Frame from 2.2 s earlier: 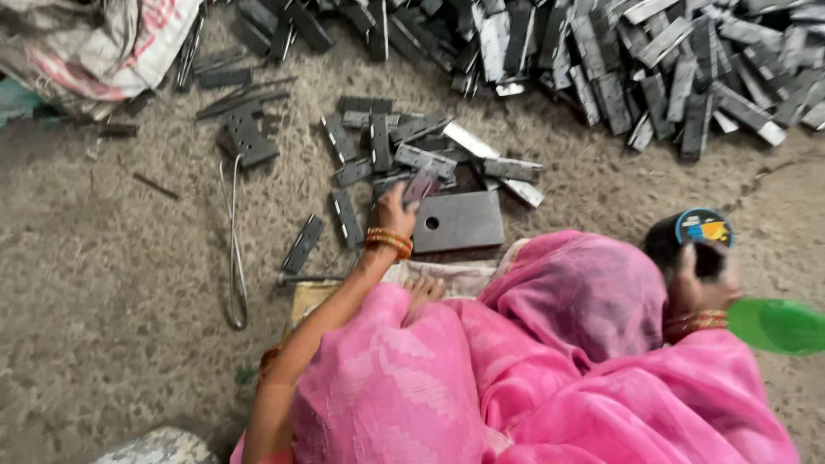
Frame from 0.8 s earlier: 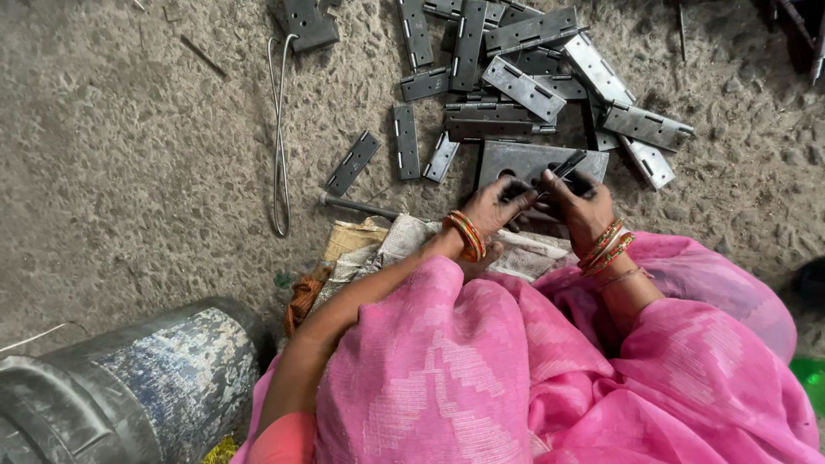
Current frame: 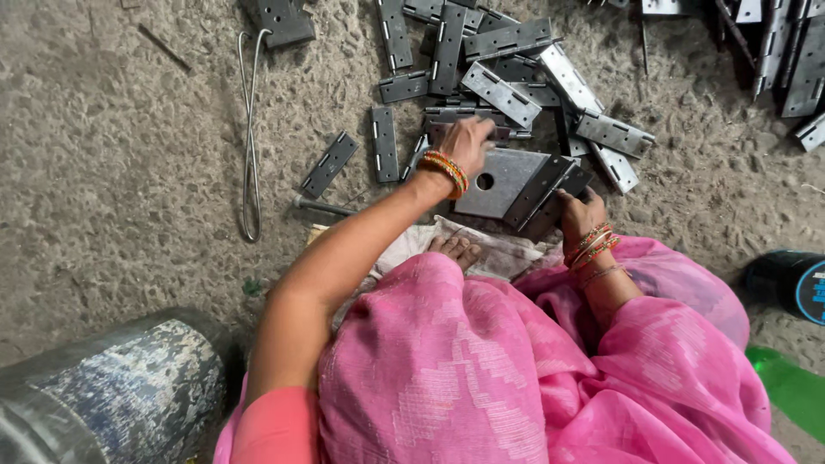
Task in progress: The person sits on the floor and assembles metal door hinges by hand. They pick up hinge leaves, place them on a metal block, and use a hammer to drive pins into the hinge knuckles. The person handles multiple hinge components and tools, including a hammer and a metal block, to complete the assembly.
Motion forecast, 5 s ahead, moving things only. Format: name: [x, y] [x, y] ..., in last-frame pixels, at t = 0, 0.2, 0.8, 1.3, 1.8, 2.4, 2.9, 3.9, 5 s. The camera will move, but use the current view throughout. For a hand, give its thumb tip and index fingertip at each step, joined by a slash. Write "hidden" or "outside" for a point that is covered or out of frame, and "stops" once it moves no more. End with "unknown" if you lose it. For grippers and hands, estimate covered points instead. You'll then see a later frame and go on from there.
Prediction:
stack of steel hinges: [544, 195] [543, 196] [540, 206] [533, 201] [527, 198] [533, 200] [514, 196] [535, 191] [527, 189]
shiny steel hinge: [500, 94] [514, 101] [544, 191] [541, 191] [541, 189] [543, 199] hidden hidden hidden
dark steel hinge: hidden hidden [510, 109] [504, 94] [486, 157] [524, 179] [507, 185] [532, 188] [524, 188]
dark steel hinge: [384, 143] [384, 143] [384, 143] [384, 143] [384, 143] [384, 143] [384, 143] [381, 131] [520, 103]
left hand: [494, 142]/[487, 135] [491, 115]/[509, 90] [492, 129]/[489, 108] [490, 107]/[486, 93] [460, 173]/[468, 157] [508, 201]/[498, 184] [488, 180]/[491, 189] [396, 155]/[369, 134] [470, 137]/[467, 111]
right hand: [559, 189]/[560, 182] [559, 194]/[565, 184] [559, 191]/[580, 175] [556, 185]/[575, 170] [552, 179]/[564, 165] [526, 173]/[523, 173] [523, 190]/[523, 184] [562, 179]/[582, 164] [553, 175]/[576, 161]

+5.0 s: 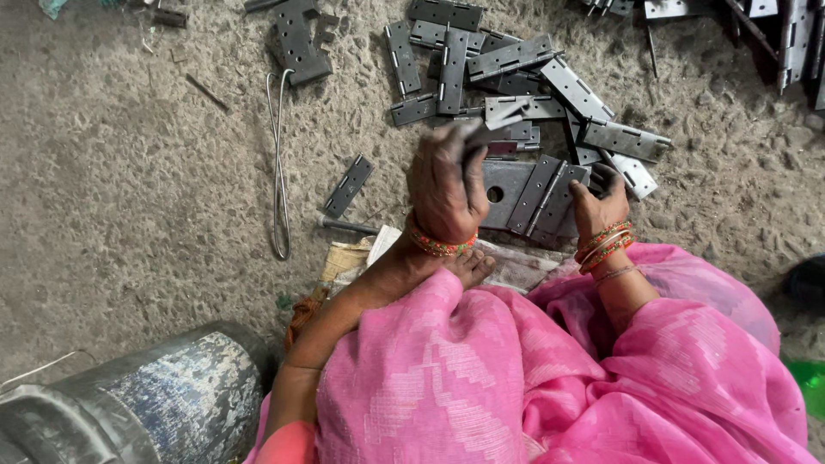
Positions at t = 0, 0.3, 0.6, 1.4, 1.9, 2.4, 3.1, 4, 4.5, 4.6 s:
stack of steel hinges: [548, 198] [549, 199] [542, 198] [547, 200] [530, 196] [538, 202] [559, 195] [583, 180] [564, 178] [559, 180]
dark steel hinge: [490, 128] [504, 171] [501, 165] [540, 184] [520, 192] [527, 204] hidden hidden hidden hidden
left hand: [473, 154]/[465, 131] [473, 191]/[479, 171] [484, 192]/[480, 176] [502, 211]/[500, 203] [501, 197]/[504, 194] [517, 200]/[514, 190] [537, 212]/[529, 188] [559, 202]/[552, 163] [517, 186]/[533, 151] [474, 178]/[488, 159]
right hand: [574, 182]/[598, 167] [581, 181]/[606, 164] [558, 182]/[579, 162] [532, 201]/[529, 177] [540, 209]/[534, 187] [549, 214]/[542, 192] [621, 171]/[615, 183] [570, 185]/[598, 165] [543, 190]/[550, 168] [547, 190]/[552, 172]

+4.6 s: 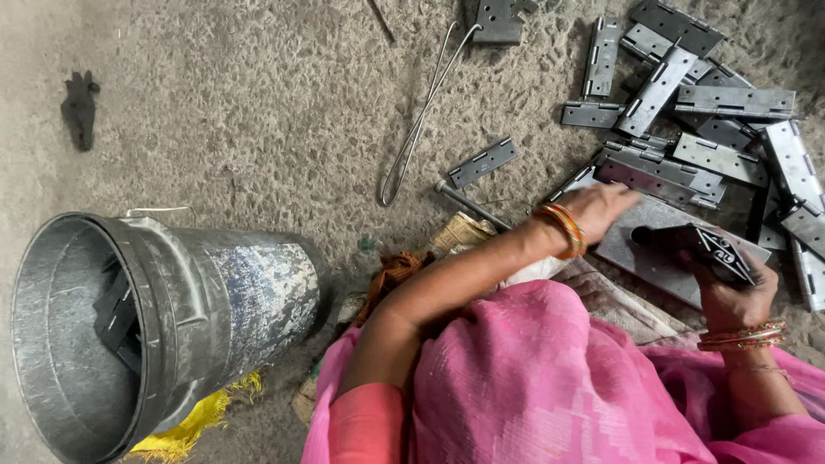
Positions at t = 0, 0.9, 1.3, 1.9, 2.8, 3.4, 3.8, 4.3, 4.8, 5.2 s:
long steel bolt used as hammer: [472, 206] [491, 220] [572, 134] [548, 147] [756, 257] [690, 196] [559, 129] [577, 128] stops
stack of steel hinges: [703, 250] [689, 250] [670, 241] [665, 234] [671, 239] [672, 232] [696, 244] [618, 268] [145, 148] hidden
left hand: [605, 209]/[630, 197] [468, 208]/[476, 202] [526, 139]/[531, 125] [501, 162]/[502, 147] [627, 243]/[628, 229] [593, 206]/[587, 205] [565, 183]/[555, 154] [599, 302]/[609, 288] [189, 170]/[190, 148] [375, 115]/[369, 104]
right hand: [683, 255]/[698, 239] [669, 255]/[690, 234] [648, 247]/[668, 222] [644, 240]/[663, 215] [645, 240]/[663, 222] [657, 238]/[677, 219] [719, 231]/[719, 227] [622, 257]/[618, 245] [758, 229]/[722, 206] [763, 234]/[723, 216]

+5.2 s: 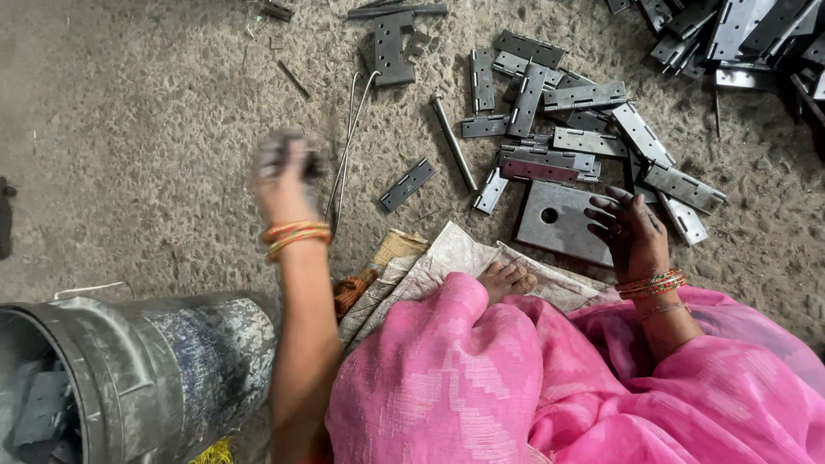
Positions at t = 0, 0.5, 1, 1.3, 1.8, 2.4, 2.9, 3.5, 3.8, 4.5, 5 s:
long steel bolt used as hammer: [455, 143] [455, 143] [455, 143] [455, 143] [455, 143] [455, 143] [455, 143] [438, 130] [421, 135] [480, 96] [680, 215]
dark steel hinge: [406, 184] [414, 165] [569, 88] [566, 204] [588, 224] [588, 229] [638, 225] [667, 246] [671, 244] [659, 246] [623, 246]
left hand: [294, 159]/[286, 151] [425, 161]/[420, 155] [534, 127]/[520, 122] [549, 223]/[543, 206] [570, 250]/[559, 239] [579, 258]/[571, 238] [509, 176]/[497, 170] [457, 156]/[444, 158] [432, 144]/[429, 163] [475, 125]/[473, 134] [618, 221]/[638, 205]
right hand: [640, 197]/[610, 191] [645, 207]/[616, 207] [641, 219]/[618, 219] [603, 227]/[588, 227] [592, 222]/[581, 225] [603, 229]/[586, 233] [649, 219]/[632, 218] [663, 237]/[676, 231] [668, 237]/[676, 234] [657, 240]/[671, 236] [628, 240]/[641, 235]

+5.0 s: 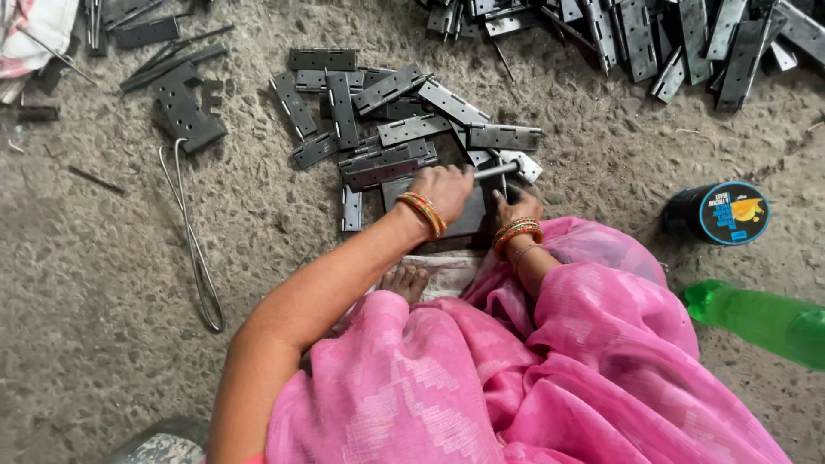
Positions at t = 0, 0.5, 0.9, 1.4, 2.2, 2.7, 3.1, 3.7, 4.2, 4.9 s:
long steel bolt used as hammer: [490, 171] [470, 169] [390, 166] [302, 126] [379, 184] [399, 216] [282, 179] [247, 210] stops
dark steel hinge: [495, 193] [481, 203] [480, 193] [435, 196] [440, 205] [452, 203] [440, 204] [395, 217] [290, 207] [290, 207]
silver steel hinge: [351, 208] [351, 208] [351, 208] [351, 208] [351, 208] [351, 208] [351, 208] [351, 208] [349, 207] [319, 210]
left hand: [469, 183]/[480, 161] [445, 185]/[455, 163] [395, 189]/[389, 178] [354, 190]/[346, 174] [368, 220]/[357, 219] [388, 231]/[373, 234] [294, 197]/[292, 209] [396, 218]/[391, 211] [360, 219]/[337, 197] [321, 207]/[325, 211]
right hand: [495, 187]/[504, 178] [490, 193]/[499, 185] [476, 204]/[501, 188] [464, 203]/[464, 184] [453, 220]/[474, 187] [471, 209]/[492, 198] [458, 205]/[463, 208] [426, 223]/[420, 221] [433, 213]/[427, 207] [460, 186]/[453, 181]

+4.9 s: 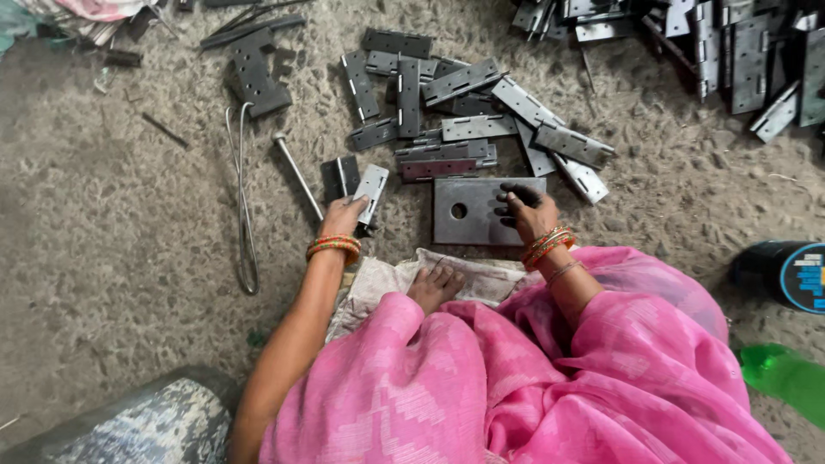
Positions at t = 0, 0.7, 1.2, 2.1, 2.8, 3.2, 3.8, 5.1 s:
long steel bolt used as hammer: [299, 177] [299, 177] [299, 177] [295, 170] [236, 83] [438, 117] [443, 101] [323, 147]
silver steel hinge: [370, 195] [478, 192] [480, 201] [511, 181] [487, 177] [495, 180] [500, 177] [522, 174]
left hand: [368, 191]/[372, 195] [468, 221]/[460, 209] [469, 211]/[465, 203] [320, 192]/[304, 197] [318, 162]/[307, 126] [422, 174]/[415, 146] [429, 167]/[420, 138] [332, 165]/[331, 167]
right hand: [511, 192]/[505, 186] [505, 198]/[499, 198] [492, 198]/[488, 194] [505, 184]/[504, 165] [486, 183]/[483, 164] [493, 180]/[491, 166] [498, 182]/[499, 163] [528, 162]/[531, 156]

